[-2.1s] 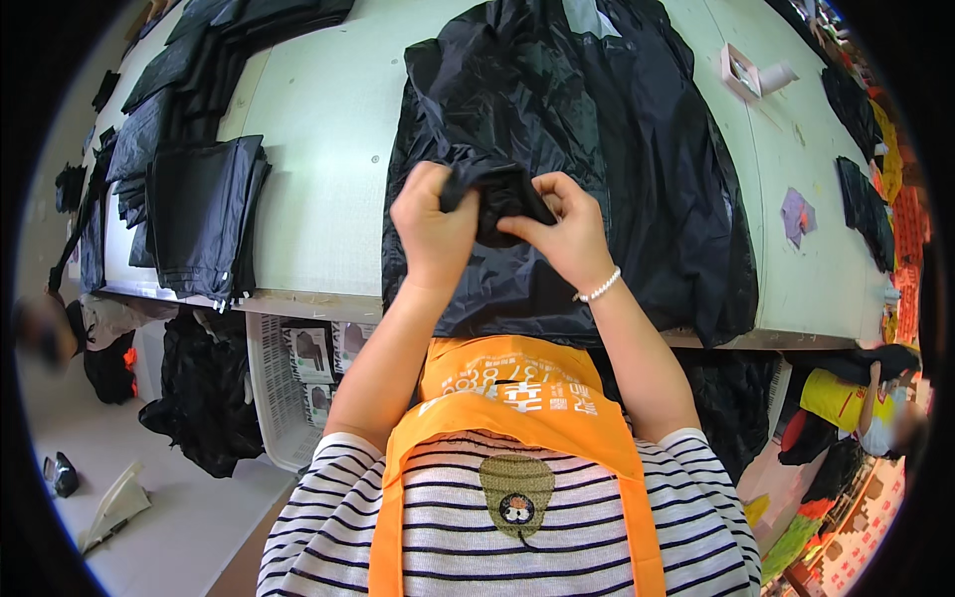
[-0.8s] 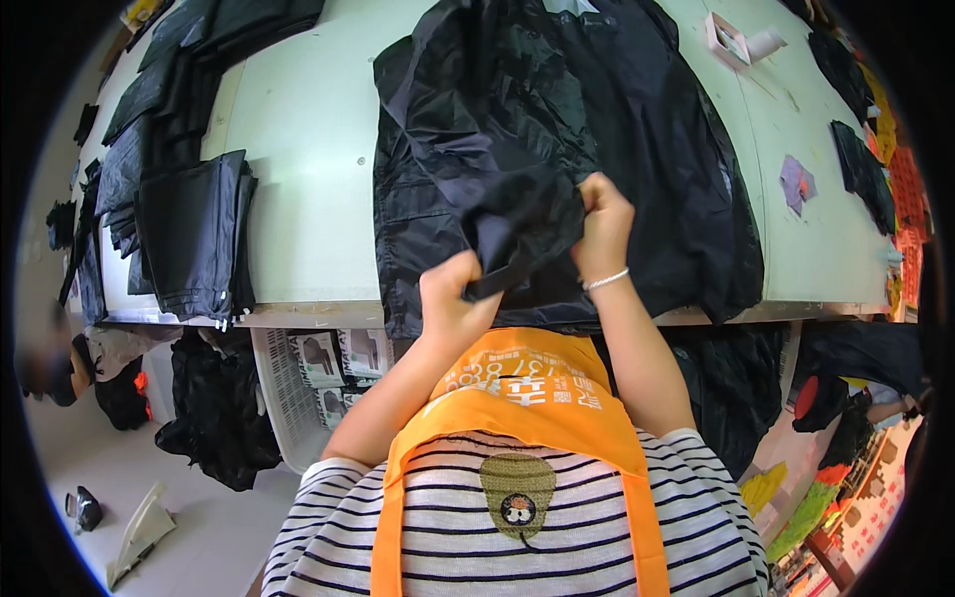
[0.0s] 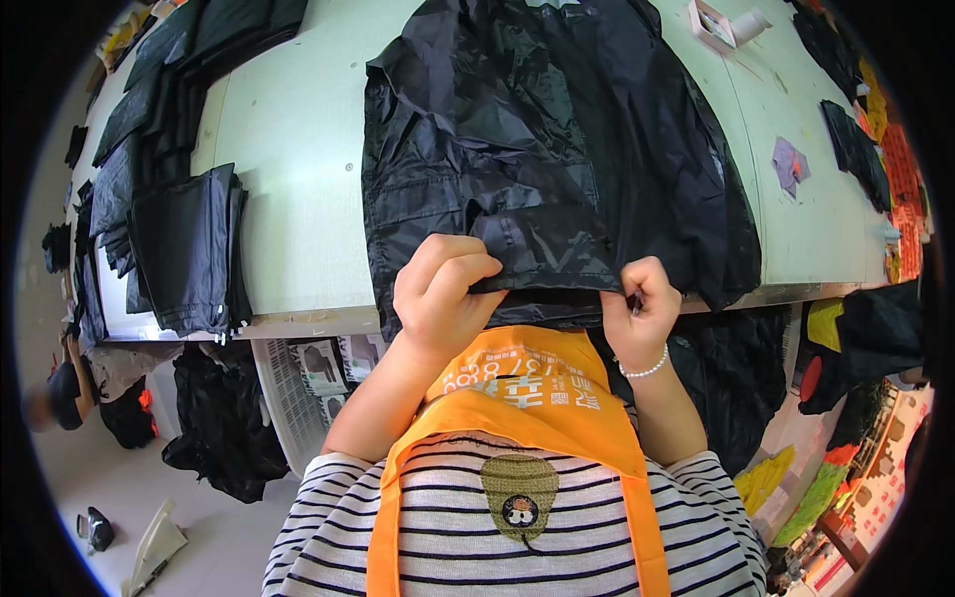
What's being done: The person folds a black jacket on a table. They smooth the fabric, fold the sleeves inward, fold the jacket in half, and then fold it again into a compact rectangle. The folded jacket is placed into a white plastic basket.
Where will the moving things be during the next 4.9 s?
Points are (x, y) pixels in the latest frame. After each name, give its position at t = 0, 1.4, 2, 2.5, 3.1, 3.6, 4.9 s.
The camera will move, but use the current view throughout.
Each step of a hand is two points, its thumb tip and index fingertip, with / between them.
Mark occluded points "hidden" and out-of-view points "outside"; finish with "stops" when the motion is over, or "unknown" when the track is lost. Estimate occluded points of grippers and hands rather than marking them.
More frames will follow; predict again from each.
black jacket: (545, 157) (556, 152) (558, 148) (589, 164) (602, 178) (674, 214) (677, 209)
small pink thread snips: (633, 303) (579, 273) (532, 277) (503, 280) (720, 318) (729, 320) (758, 301)
left hand: (491, 278)/(486, 265) (503, 285)/(492, 272) (451, 254)/(435, 255) (456, 239)/(437, 223) (613, 292)/(609, 283) (718, 302)/(719, 298) (550, 338)/(538, 346)
right hand: (586, 284)/(618, 280) (531, 280)/(541, 269) (530, 299)/(547, 251) (494, 276)/(496, 269) (712, 305)/(711, 311) (719, 305)/(724, 305) (750, 297)/(762, 282)

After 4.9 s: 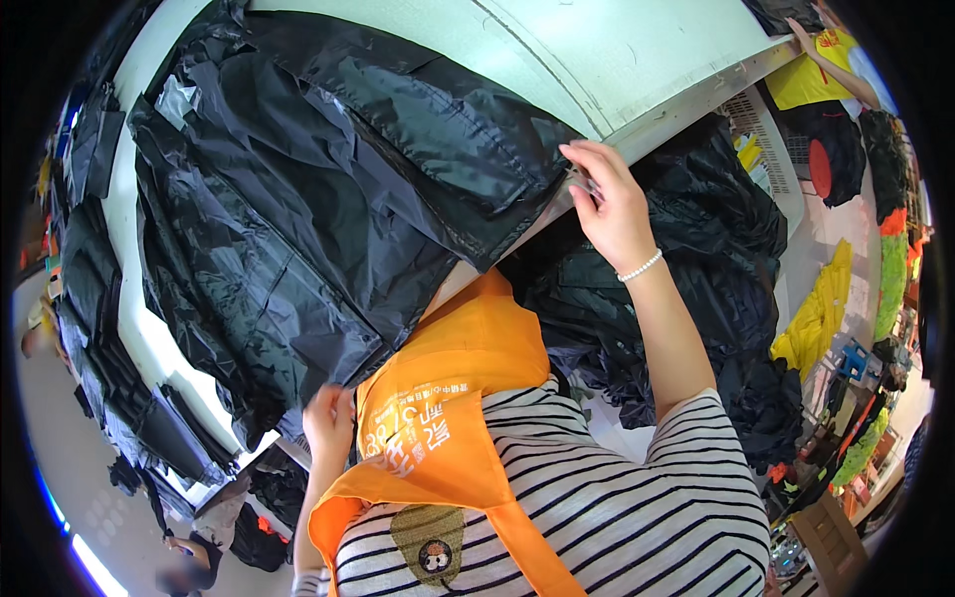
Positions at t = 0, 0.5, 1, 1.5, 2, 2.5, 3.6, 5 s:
black jacket: (321, 216) (285, 253) (289, 256) (281, 265) (292, 260) (298, 261) (302, 258) (253, 269)
small pink thread snips: (586, 184) (538, 224) (505, 269) (499, 267) (493, 266) (498, 268) (498, 278) hidden
left hand: (348, 393)/(347, 402) (396, 297)/(449, 284) (435, 270)/(431, 258) (417, 281)/(416, 270) (419, 282)/(421, 269) (416, 280)/(420, 269) (421, 279)/(423, 268) (260, 436)/(251, 415)
right hand: (571, 186)/(568, 154) (517, 218)/(507, 205) (483, 274)/(474, 260) (489, 239)/(490, 239) (469, 262)/(473, 259) (462, 269)/(472, 269) (484, 288)/(496, 271) (419, 247)/(415, 196)

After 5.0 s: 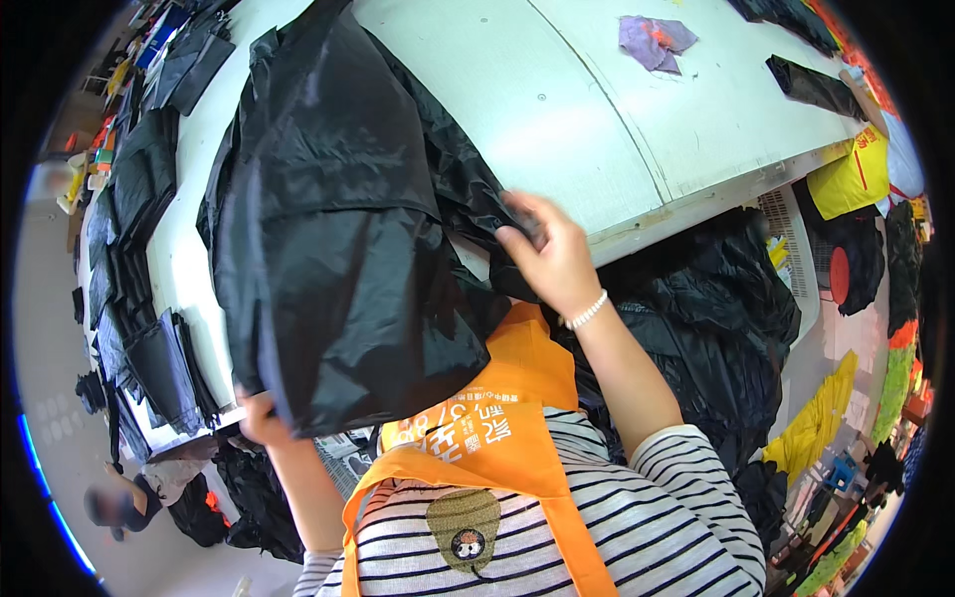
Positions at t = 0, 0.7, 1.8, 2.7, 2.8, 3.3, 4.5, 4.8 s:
black jacket: (351, 216) (343, 216) (322, 216) (325, 203) stops
small pink thread snips: hidden hidden (526, 217) (505, 235) (510, 232) (512, 212) (533, 233) (541, 225)
left hand: (280, 382)/(278, 359) (467, 244)/(479, 221) (433, 232)/(443, 242) (473, 224)/(475, 216) (480, 246)/(477, 223) (473, 236)/(468, 230) (484, 232)/(482, 220) (479, 230)/(479, 230)
right hand: (507, 246)/(514, 204) (539, 194)/(532, 161) (493, 221)/(485, 234) (495, 234)/(498, 220) (496, 231)/(499, 217) (496, 213)/(507, 196) (519, 242)/(528, 228) (517, 237)/(526, 216)

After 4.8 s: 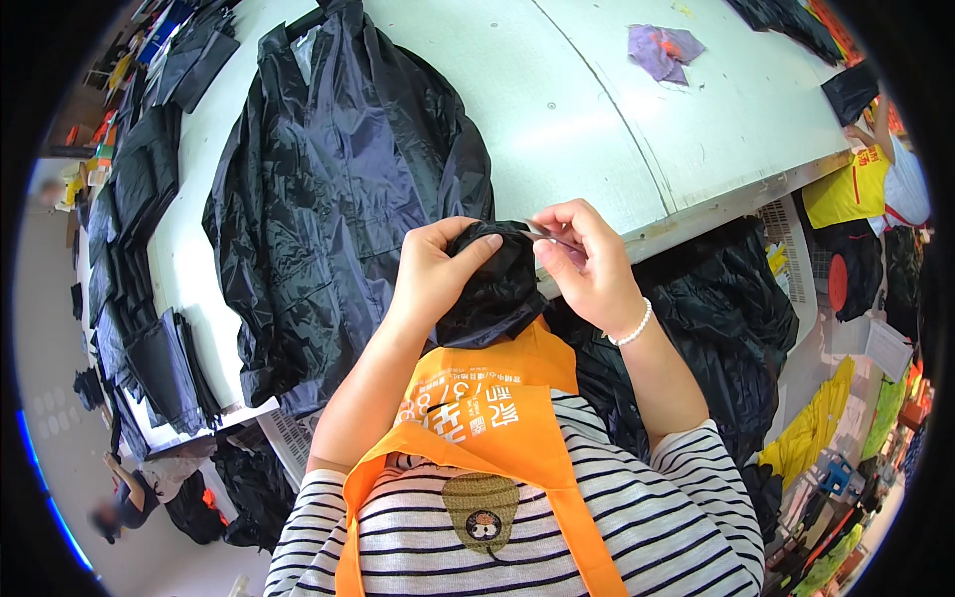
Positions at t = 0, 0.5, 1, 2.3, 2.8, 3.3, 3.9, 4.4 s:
black jacket: (343, 206) (344, 206) (343, 205) (344, 203) (344, 209) (342, 210) (337, 218) (325, 232)
small pink thread snips: (555, 239) (545, 229) (541, 216) (555, 247) (579, 266) (540, 261) (551, 264) hidden
left hand: (493, 242)/(492, 240) (497, 239)/(500, 244) (499, 243)/(496, 237) (496, 257)/(497, 228) (465, 267)/(458, 263) (480, 268)/(460, 262) (472, 261)/(449, 258) (524, 258)/(497, 235)
right hand: (532, 250)/(541, 230) (529, 237)/(536, 228) (524, 220)/(533, 202) (522, 257)/(525, 238) (559, 255)/(553, 249) (526, 274)/(531, 258) (515, 307)/(520, 232) (539, 213)/(557, 187)

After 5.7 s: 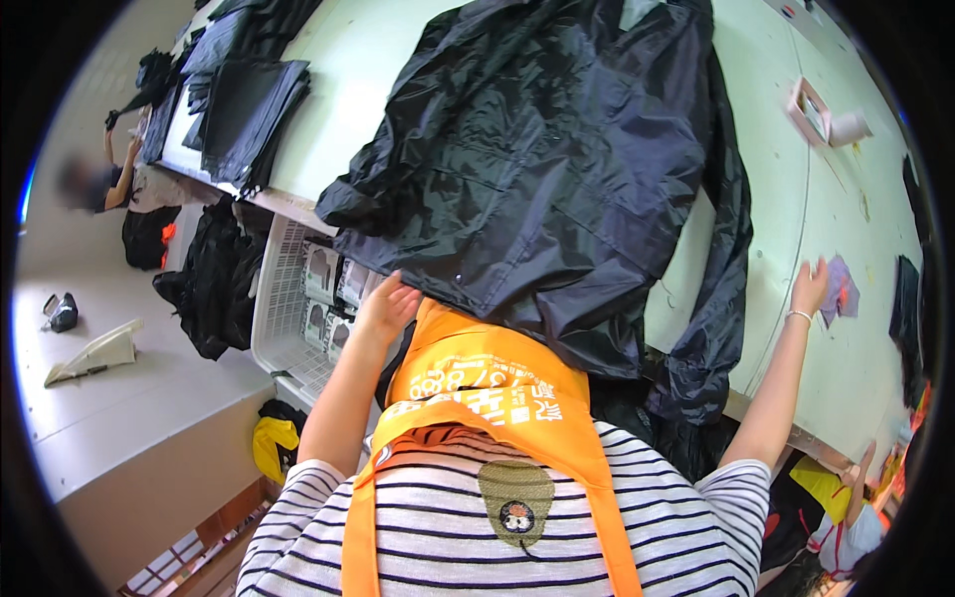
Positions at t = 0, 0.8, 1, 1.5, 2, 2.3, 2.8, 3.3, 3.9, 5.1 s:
black jacket: (545, 179) (523, 185) (521, 184) (397, 172) (503, 194) (497, 190) (513, 199) (523, 196) (520, 192) (520, 203)
left hand: (396, 272)/(403, 280) (451, 285)/(456, 293) (456, 280)/(460, 286) (236, 205)/(242, 176) (432, 302)/(450, 296) (433, 274)/(446, 271) (508, 282)/(519, 290) (518, 285)/(518, 298) (517, 294)/(506, 319) (491, 291)/(493, 289)
right hand: (801, 261)/(811, 256) (500, 337)/(510, 344) (487, 230)/(525, 215) (756, 288)/(763, 270) (487, 308)/(489, 297) (521, 311)/(507, 334) (534, 324)/(518, 335) (495, 316)/(506, 309) (495, 309)/(501, 313) (498, 312)/(498, 309)

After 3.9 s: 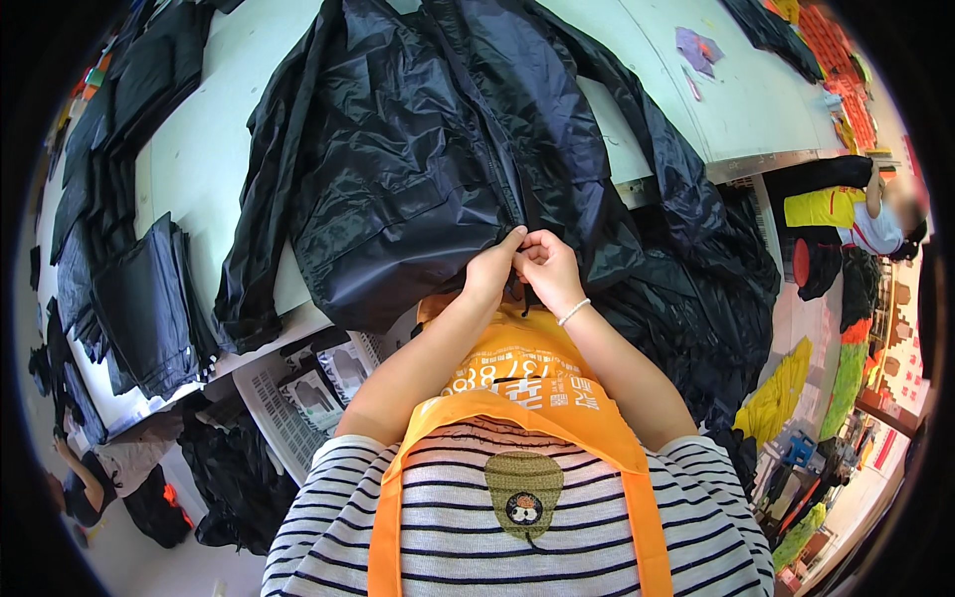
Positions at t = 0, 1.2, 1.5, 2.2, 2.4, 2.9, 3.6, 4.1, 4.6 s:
black jacket: (455, 149) (462, 156) (460, 156) (453, 154) (447, 152) (419, 176) (392, 151) (386, 123) (359, 109)
left hand: (519, 224)/(526, 252) (497, 242)/(494, 241) (496, 241)/(496, 244) (497, 252)/(487, 256) (492, 268)/(484, 274) (473, 345)/(453, 346) (424, 240)/(420, 251) (340, 61)/(331, 73) (320, 56)/(333, 59)
right hand: (511, 252)/(518, 252) (518, 249)/(515, 249) (517, 248)/(512, 247) (507, 252)/(507, 254) (506, 258)/(505, 255) (430, 64)/(430, 65) (387, 26)/(396, 21) (360, 52)/(362, 50) (330, 58)/(337, 58)

